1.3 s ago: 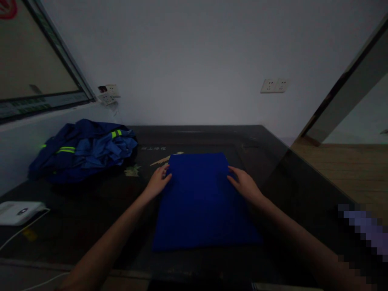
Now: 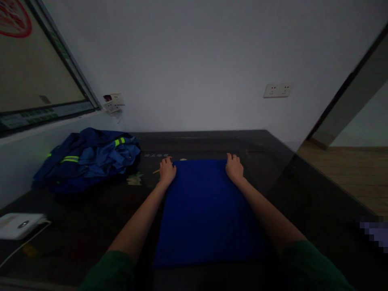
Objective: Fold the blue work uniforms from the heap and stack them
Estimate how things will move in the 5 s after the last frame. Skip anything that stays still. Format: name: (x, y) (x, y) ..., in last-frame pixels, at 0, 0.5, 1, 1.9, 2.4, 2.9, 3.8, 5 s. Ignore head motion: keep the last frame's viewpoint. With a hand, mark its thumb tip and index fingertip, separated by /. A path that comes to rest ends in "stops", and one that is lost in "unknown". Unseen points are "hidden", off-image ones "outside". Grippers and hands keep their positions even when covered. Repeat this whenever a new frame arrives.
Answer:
folded blue work uniform: (205, 209) (206, 209) (207, 211) (248, 187) (291, 175) (299, 173) (294, 173) (243, 155)
left hand: (176, 166)/(174, 159) (186, 171)/(183, 164) (173, 219)/(176, 201) (227, 215)/(228, 199) (278, 198)/(278, 189) (289, 207)/(291, 193) (260, 202)/(265, 193) (78, 161)/(52, 157)
right hand: (227, 162)/(226, 155) (218, 167)/(221, 162) (250, 204)/(247, 191) (276, 181)/(268, 171) (326, 173)/(318, 165) (315, 173)/(316, 168) (296, 176)/(302, 171) unknown

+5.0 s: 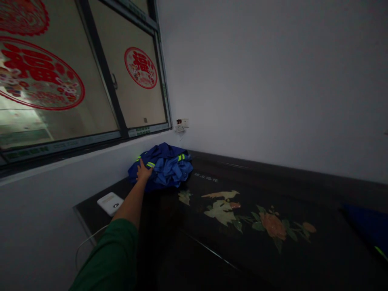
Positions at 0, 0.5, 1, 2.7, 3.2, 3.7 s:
blue work shirt with reflective stripes: (154, 160) (157, 165) (158, 173) hidden outside outside
left hand: (153, 167)/(142, 160) (159, 179)/(161, 170) (169, 183)/(169, 176) unknown

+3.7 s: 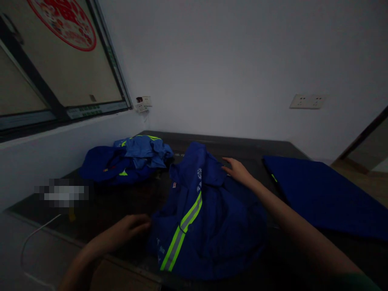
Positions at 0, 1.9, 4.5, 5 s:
blue work shirt with reflective stripes: (207, 217) (228, 243) (226, 163) (216, 212)
left hand: (151, 224)/(153, 226) (202, 185)/(203, 185) (183, 70)/(177, 77) (203, 173)/(205, 166)
right hand: (222, 167)/(221, 159) (265, 203)/(266, 201) unknown

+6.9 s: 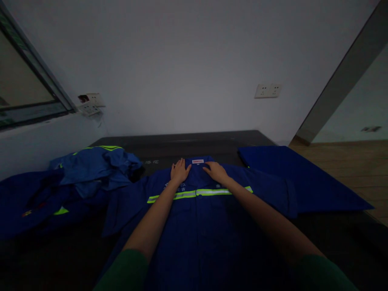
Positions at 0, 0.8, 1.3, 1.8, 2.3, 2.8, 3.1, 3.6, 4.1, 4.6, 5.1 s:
left hand: (190, 165)/(185, 160) (186, 163)/(185, 160) (186, 163)/(185, 160) (189, 163)/(191, 157) (193, 168)/(195, 162) (186, 163)/(189, 157) (187, 167)/(188, 161) (188, 167)/(187, 160) (189, 167)/(187, 161) (194, 167)/(197, 160) (189, 163)/(191, 158)
right hand: (204, 168)/(205, 163) (211, 157)/(211, 154) (213, 152)/(211, 152) (210, 155)/(209, 156) (210, 161)/(209, 157) (210, 165)/(210, 158) (205, 169)/(207, 162) (205, 165)/(207, 158) (204, 166)/(206, 159) (201, 164)/(202, 159) (200, 164)/(202, 158)

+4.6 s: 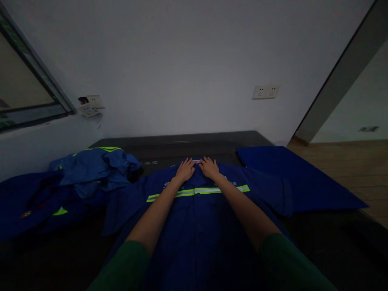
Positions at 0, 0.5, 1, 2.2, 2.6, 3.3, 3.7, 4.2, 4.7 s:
blue work shirt with reflective stripes: (196, 222) (197, 223) (197, 227) (194, 226) (194, 227) (192, 231) (193, 228) stops
left hand: (192, 168)/(195, 162) (187, 164)/(190, 159) (125, 182)/(129, 181) (118, 181)/(118, 182) (150, 184)/(151, 177) unknown
right hand: (199, 165)/(200, 160) (199, 165)/(200, 159) (192, 170)/(190, 167) (176, 172)/(178, 165) (176, 172)/(176, 167) (223, 167)/(223, 161) (223, 172)/(225, 164) (224, 166)/(223, 162) (223, 183)/(225, 173)

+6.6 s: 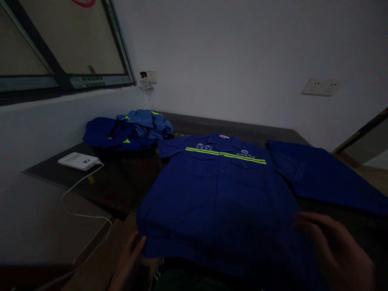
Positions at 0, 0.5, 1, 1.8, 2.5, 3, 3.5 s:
blue work shirt with reflective stripes: (218, 194) (215, 192) (219, 196) (233, 200) stops
left hand: (146, 231)/(143, 227) (145, 245)/(139, 241) (146, 280)/(152, 262) (173, 281)/(190, 275) (178, 253)/(176, 244) (186, 257)/(180, 239) (181, 246)/(175, 242)
right hand: (284, 219)/(278, 209) (165, 157)/(164, 147) (197, 131)/(197, 133) (217, 151)/(218, 145) (220, 155)/(220, 148) stops

